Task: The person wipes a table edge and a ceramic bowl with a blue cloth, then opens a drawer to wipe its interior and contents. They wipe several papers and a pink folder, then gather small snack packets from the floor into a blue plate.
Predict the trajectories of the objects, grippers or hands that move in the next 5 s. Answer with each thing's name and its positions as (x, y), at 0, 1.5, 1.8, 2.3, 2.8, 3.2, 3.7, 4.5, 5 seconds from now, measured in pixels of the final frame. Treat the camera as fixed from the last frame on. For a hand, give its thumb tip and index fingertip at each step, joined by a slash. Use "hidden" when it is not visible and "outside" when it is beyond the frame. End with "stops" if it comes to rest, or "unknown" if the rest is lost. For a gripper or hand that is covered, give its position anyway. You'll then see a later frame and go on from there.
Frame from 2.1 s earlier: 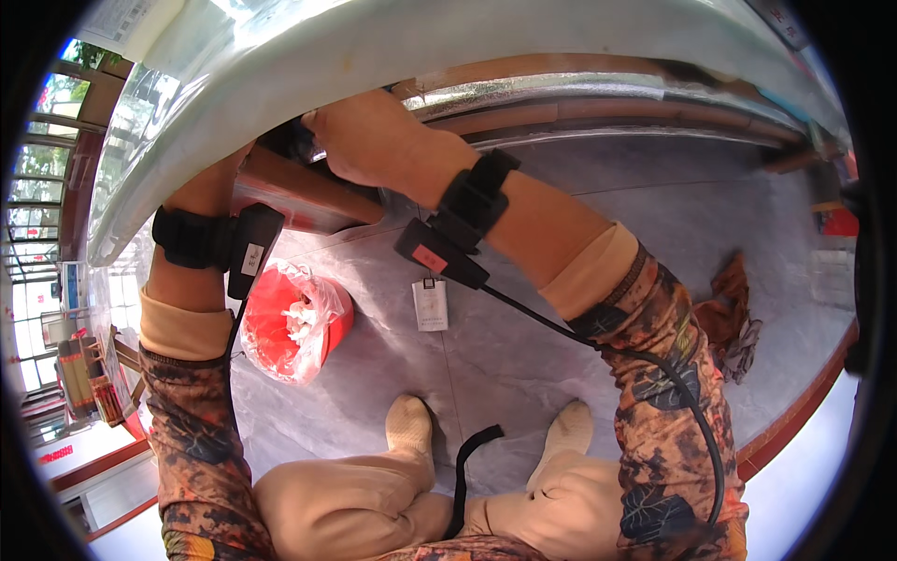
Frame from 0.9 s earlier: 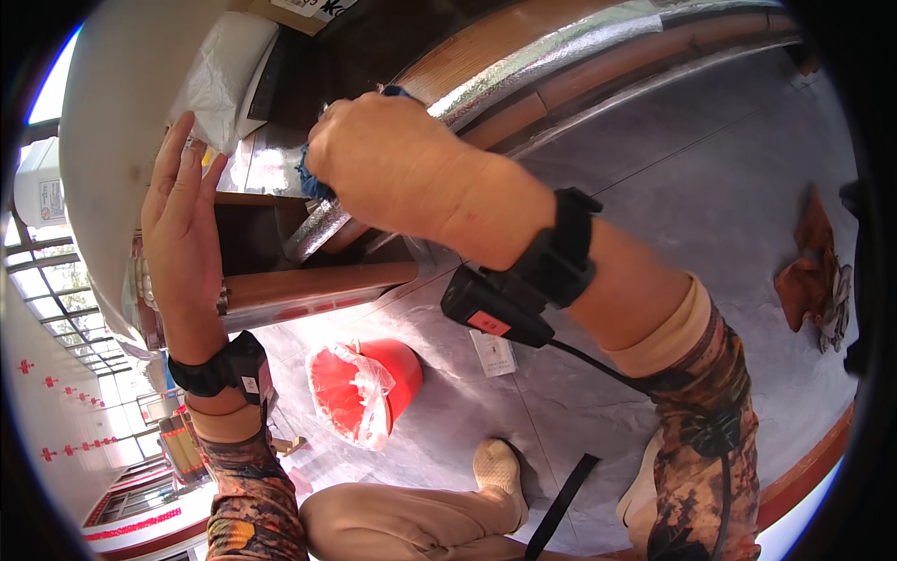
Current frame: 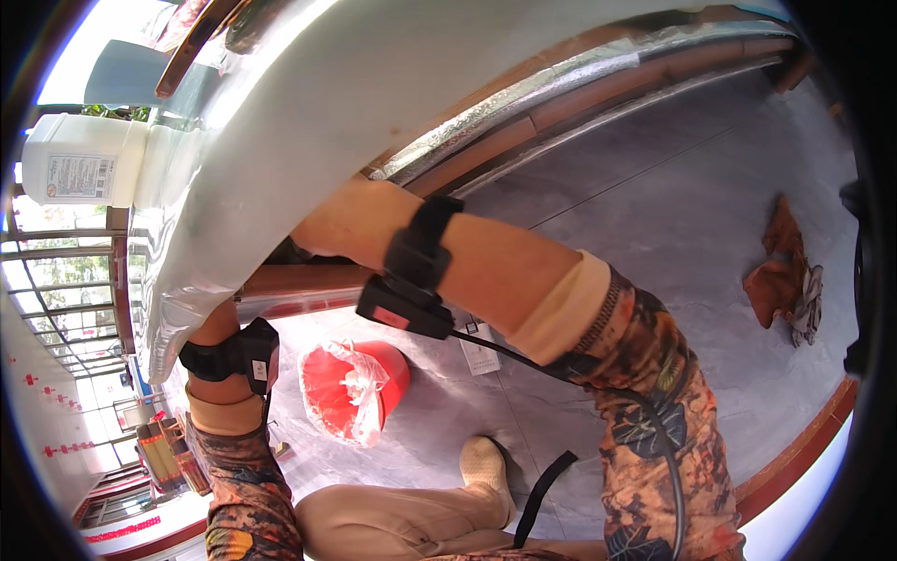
blue cloth: hidden (517, 99) (455, 247) (544, 347) (533, 341) (533, 349) (499, 365) (517, 368) (623, 226)
white card with a metal clip: (479, 351) (479, 351) (479, 351) (479, 351) (487, 340) (494, 337) (465, 333) (357, 385) (357, 385)
left hand: (204, 172)/(219, 135) (247, 225)/(234, 208) (255, 198)/(243, 178) (243, 160)/(233, 139) (247, 168)/(233, 145) (252, 177)/(236, 151) (419, 356)/(417, 318) (321, 398)/(309, 375) (343, 396)/(343, 366)
right hand: (311, 208)/(307, 208) (434, 117)/(420, 111) (452, 209)/(425, 206) (498, 348)/(496, 304) (502, 348)/(500, 339) (512, 345)/(513, 337) (478, 343)/(488, 310) (485, 340)/(487, 326) (624, 163)/(627, 150)

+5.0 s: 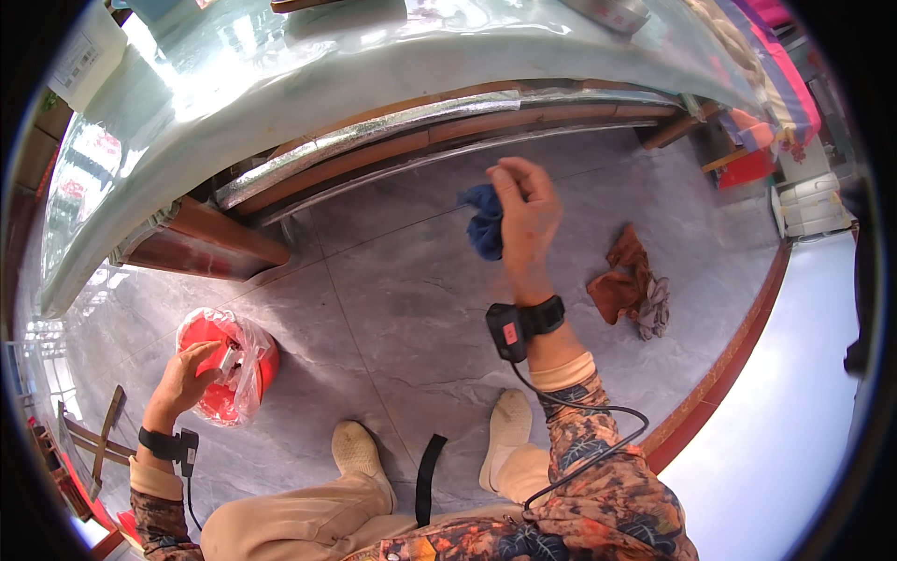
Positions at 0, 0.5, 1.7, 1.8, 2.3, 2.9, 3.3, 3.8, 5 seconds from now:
blue cloth: (484, 222) (586, 105) (553, 110) (552, 107) (568, 163) (567, 316) (544, 290) (545, 292) (521, 307)
tan ceramic bowl with a pale green lid: hidden hidden hidden hidden (567, 98) (491, 249) (477, 293) (475, 301) (532, 341)
left hand: (217, 377)/(218, 346) (249, 398)/(252, 361) (482, 118)/(466, 96) (487, 89)/(479, 75) (530, 84)/(524, 70) (458, 263)/(460, 236) (461, 300)/(466, 278) (454, 308)/(458, 287) (547, 369)/(523, 298)
right hand: (491, 175)/(495, 168) (582, 64)/(586, 62) (570, 60)/(563, 56) (570, 60)/(563, 55) (572, 111)/(602, 91) (574, 273)/(574, 232) (548, 288)/(549, 254) (551, 315)/(546, 286) (542, 315)/(529, 293)

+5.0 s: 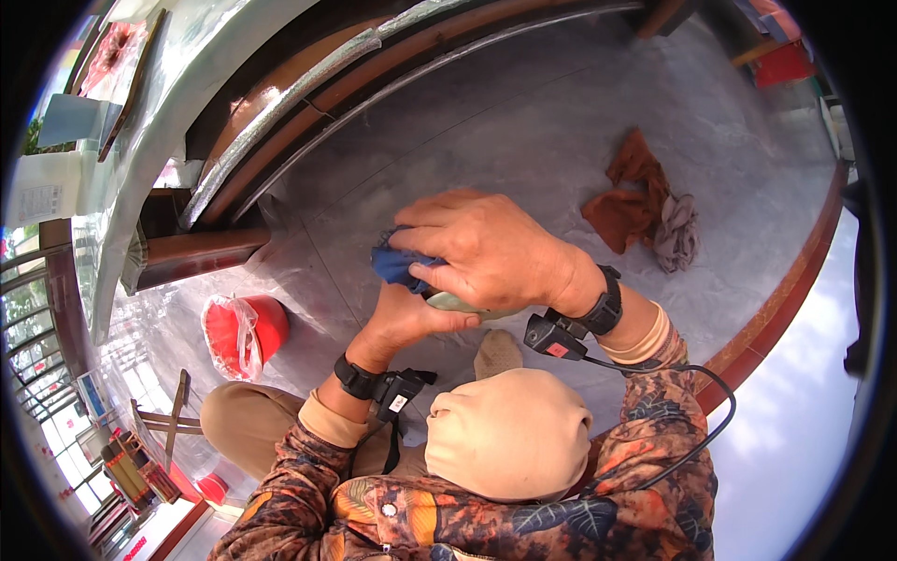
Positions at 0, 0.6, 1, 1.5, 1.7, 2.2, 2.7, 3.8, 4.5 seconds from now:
blue cloth: (402, 265) (531, 236) (565, 211) (554, 191) (430, 259) (561, 238) (572, 193) (510, 215) (554, 225)
tan ceramic bowl with a pale green lid: (460, 292) (473, 255) (497, 234) (487, 236) (471, 287) (495, 258) (502, 224) (496, 252) (454, 229)
left hand: (476, 324)/(453, 243) (480, 314)/(440, 205) (489, 308)/(409, 183) (495, 307)/(425, 196) (496, 321)/(459, 224) (495, 303)/(458, 213) (519, 320)/(421, 186) (483, 312)/(457, 199) (409, 260)/(452, 212)
right hand: (430, 271)/(415, 247) (510, 311)/(518, 208) (545, 267)/(535, 196) (573, 214)/(529, 164) (464, 274)/(431, 248) (552, 280)/(539, 214) (568, 257)/(531, 206) (513, 257)/(484, 215) (564, 227)/(550, 191)

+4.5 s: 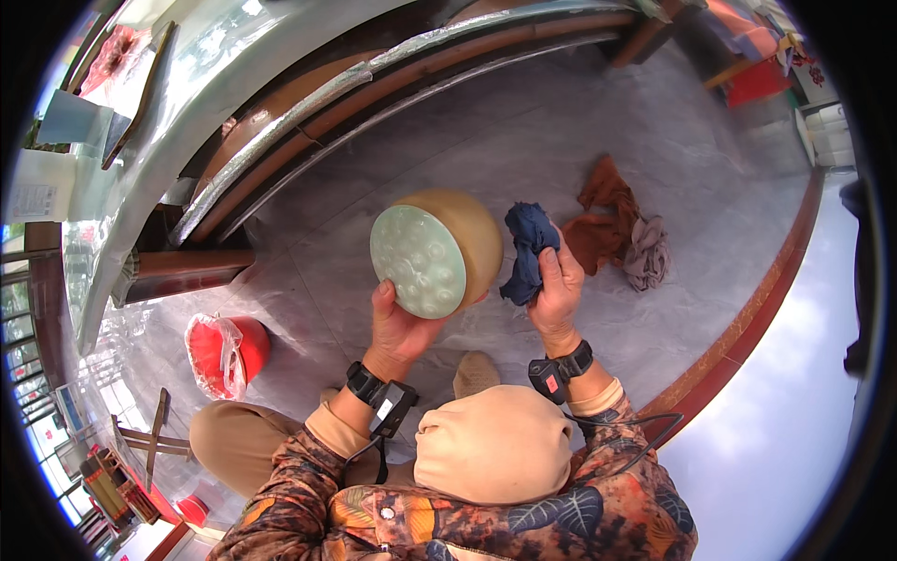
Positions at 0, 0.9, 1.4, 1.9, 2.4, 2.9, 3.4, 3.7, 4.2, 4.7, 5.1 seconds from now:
blue cloth: (527, 250) (492, 226) (476, 234) (473, 251) (489, 251) (535, 167) (570, 26) outside (560, 27) (581, 46) (610, 81)
tan ceramic bowl with a pale green lid: (435, 254) (399, 230) (292, 216) (192, 187) (202, 163) (193, 167) (202, 155) (212, 141) stops
light blue tin box with an orange bag and sundries: outside outside outside outside outside outside outside outside (597, 2) (602, 9) (616, 28)
left hand: (393, 283)/(431, 238) (352, 256)/(401, 222) (246, 249)/(292, 207) (150, 191)/(171, 171) (209, 184)/(178, 174) (183, 190)/(170, 186) (162, 213)/(160, 201) (205, 232)/(211, 213) (396, 209)/(397, 184) (510, 52)/(483, 9) (493, 23)/outside
right hand: (536, 251)/(524, 218) (489, 236)/(486, 208) (485, 231)/(485, 208) (480, 247)/(480, 232) (496, 248)/(499, 234) (531, 155)/(542, 145) outside outside (575, 30)/(571, 22) (597, 51)/(590, 37) (623, 87)/(619, 70)

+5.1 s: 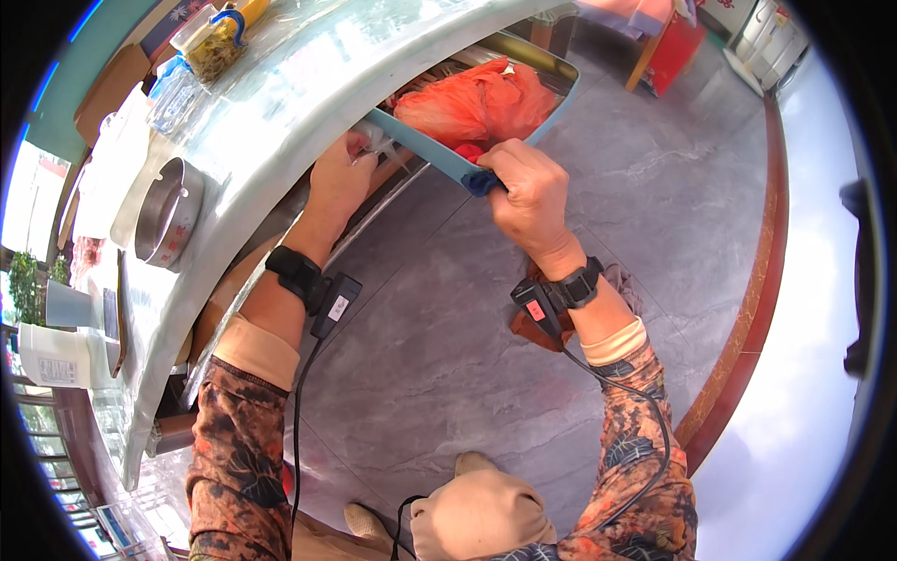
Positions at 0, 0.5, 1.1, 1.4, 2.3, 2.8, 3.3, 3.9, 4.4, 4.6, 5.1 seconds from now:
blue cloth: (481, 181) (482, 206) (598, 156) (460, 183) (489, 204) (543, 94) (467, 172) (545, 151) (547, 201) (530, 223) (472, 87)
light blue tin box with an orange bag and sundries: (476, 109) (478, 118) (461, 129) (460, 117) (465, 116) (441, 121) (459, 103) (435, 146) (428, 177) (399, 184) (379, 181)
left hand: (371, 159)/(348, 111) (371, 154)/(353, 147) (392, 129)/(421, 143) (386, 122)/(417, 130) (402, 121)/(428, 136) (388, 127)/(416, 136) (384, 119)/(417, 127) (365, 169)/(386, 172) (323, 190)/(351, 176) (308, 230)/(332, 224) (284, 238)/(305, 233)
right hand: (499, 178)/(484, 165) (501, 202)/(486, 188) (603, 136)/(602, 123) (463, 188)/(497, 150) (469, 220)/(462, 193) (538, 104)/(559, 73) (449, 185)/(494, 141) (565, 111)/(537, 111) (547, 167)/(532, 152) (528, 219)/(522, 188) (479, 97)/(465, 78)

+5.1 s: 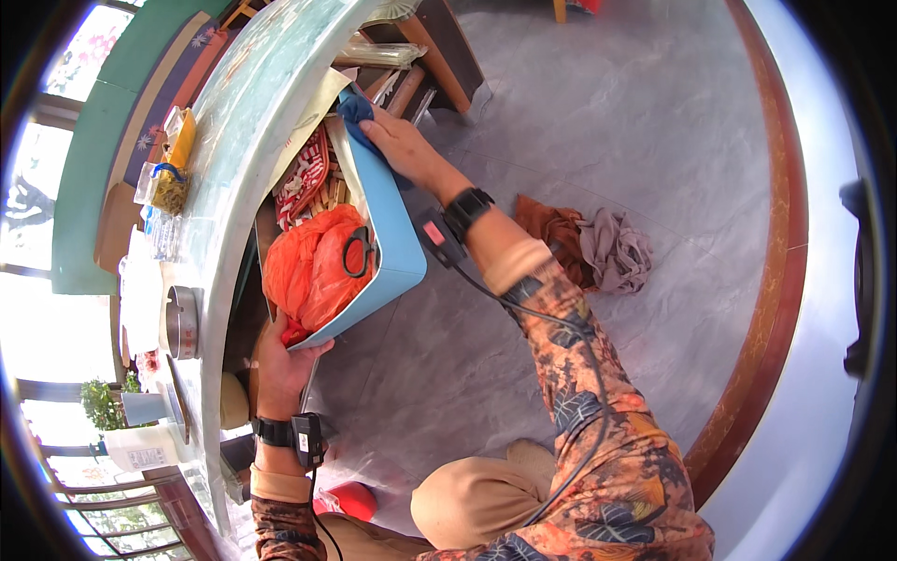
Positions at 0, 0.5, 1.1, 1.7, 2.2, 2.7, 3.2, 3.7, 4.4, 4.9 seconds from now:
blue cloth: (360, 121) (402, 233) (387, 339) (379, 314) (377, 324) (334, 264) (357, 261) (379, 259) (429, 322) (414, 333)
light blue tin box with an orange bag and sundries: (334, 231) (331, 231) (363, 207) (356, 203) (388, 178) (410, 154) (415, 154) (416, 149) (404, 155) (385, 163)
left hand: (278, 306)/(297, 295) (279, 303)/(300, 293) (317, 278)/(341, 270) (328, 276)/(348, 266) (313, 307)/(352, 287) (325, 269)/(322, 248) (327, 178)/(323, 177) (379, 258)/(373, 245) (439, 317)/(401, 284) (405, 339)/(407, 314)
right hand: (365, 127)/(354, 114) (405, 225)/(379, 192) (385, 348)/(369, 313) (377, 316)/(388, 270) (446, 164)/(500, 140) (478, 127)/(482, 130) (475, 138)/(486, 132) (473, 132)/(489, 124) (461, 138)/(486, 126) (424, 146)/(476, 120)

